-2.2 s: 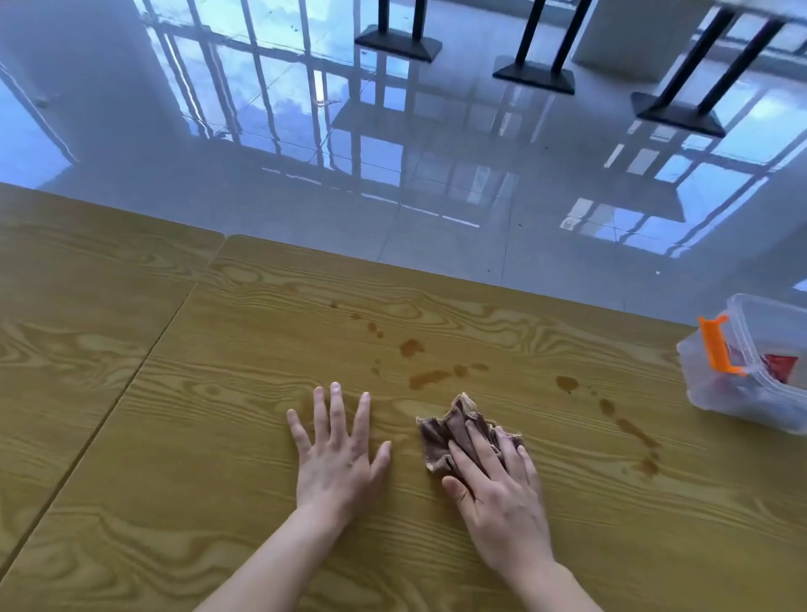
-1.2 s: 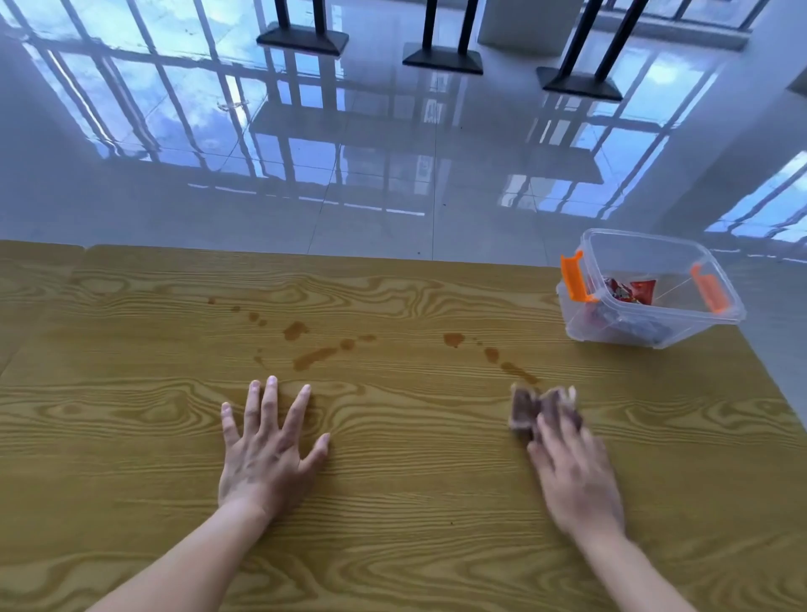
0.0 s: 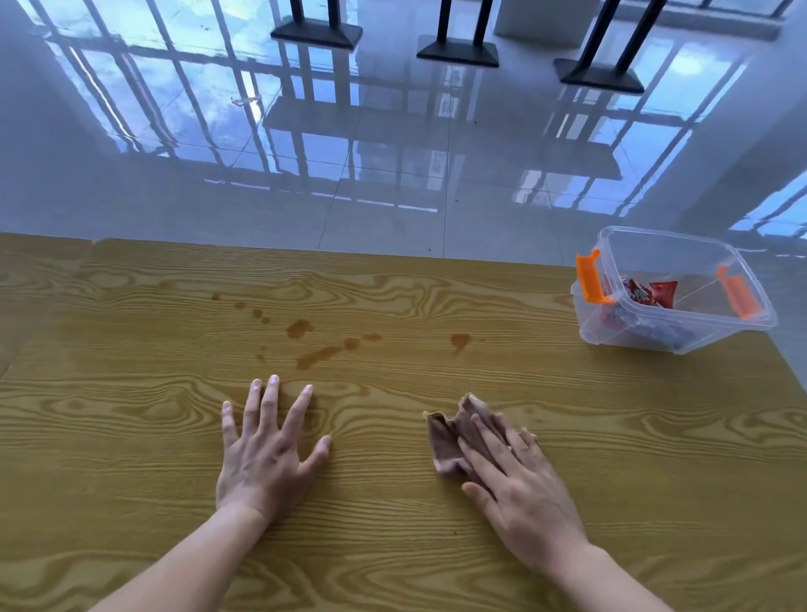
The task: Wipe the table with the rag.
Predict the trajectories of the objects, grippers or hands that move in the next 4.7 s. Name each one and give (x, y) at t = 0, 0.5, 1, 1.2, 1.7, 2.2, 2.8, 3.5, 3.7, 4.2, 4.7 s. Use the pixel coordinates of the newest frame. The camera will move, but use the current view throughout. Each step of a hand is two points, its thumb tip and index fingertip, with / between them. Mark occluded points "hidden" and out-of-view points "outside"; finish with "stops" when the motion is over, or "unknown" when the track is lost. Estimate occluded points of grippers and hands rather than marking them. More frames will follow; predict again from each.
brown rag: (465, 437) (469, 395) (430, 383) (458, 352) (439, 391) (428, 340) (371, 356) (389, 327) (342, 356) (323, 369) (309, 415)
left hand: (325, 437)/(305, 387) (325, 438)/(304, 388) (324, 437)/(304, 387) (324, 437)/(304, 387) (323, 434)/(304, 386) (277, 418)/(258, 373) (242, 412)/(218, 370) (243, 411)/(218, 369) (242, 410)/(218, 369) (242, 411)/(218, 370) (234, 409)/(217, 373)
right hand: (467, 483)/(463, 439) (467, 438)/(470, 399) (429, 424)/(423, 386) (440, 377)/(444, 348) (424, 427)/(424, 390) (405, 364)/(416, 336) (359, 398)/(364, 363) (370, 355)/(386, 324) (321, 401)/(334, 358) (312, 419)/(315, 377) (311, 462)/(303, 422)

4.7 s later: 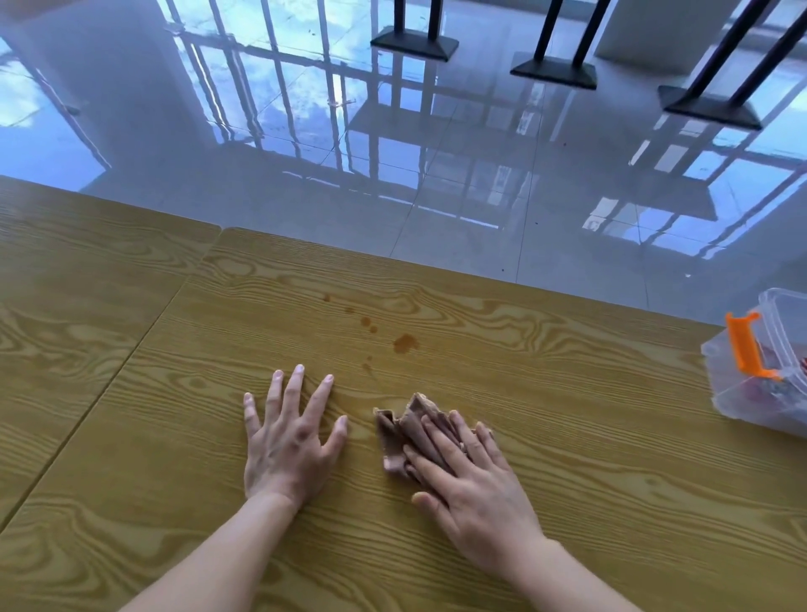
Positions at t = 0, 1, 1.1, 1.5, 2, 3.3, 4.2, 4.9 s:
brown rag: (416, 438) (430, 357) (447, 327) (444, 331) (411, 316) (306, 300) (383, 359) (411, 382)
left hand: (343, 417)/(328, 376) (332, 415)/(317, 375) (333, 413)/(319, 375) (303, 404)/(287, 362) (290, 393)/(271, 355) (288, 398)/(263, 371) (288, 396)/(263, 363) (341, 434)/(333, 385)
right hand: (416, 490)/(408, 444) (427, 393)/(429, 360) (424, 349)/(439, 324) (430, 356)/(438, 328) (398, 341)/(407, 314) (314, 326)/(307, 302) (388, 395)/(381, 366) (403, 422)/(400, 386)

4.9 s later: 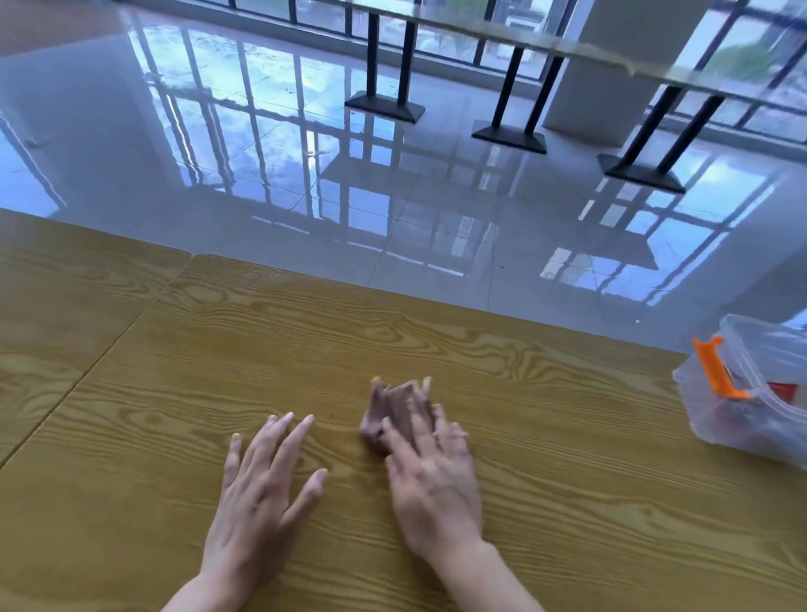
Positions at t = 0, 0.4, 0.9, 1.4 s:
brown rag: (397, 413) (284, 479) (198, 416) (193, 334)
left hand: (322, 471)/(313, 417) (267, 548)/(261, 505) (199, 440)/(185, 416) (185, 356)/(178, 330)
right hand: (389, 457)/(385, 417) (309, 523)/(331, 475) (239, 419)/(216, 394) (222, 341)/(207, 312)

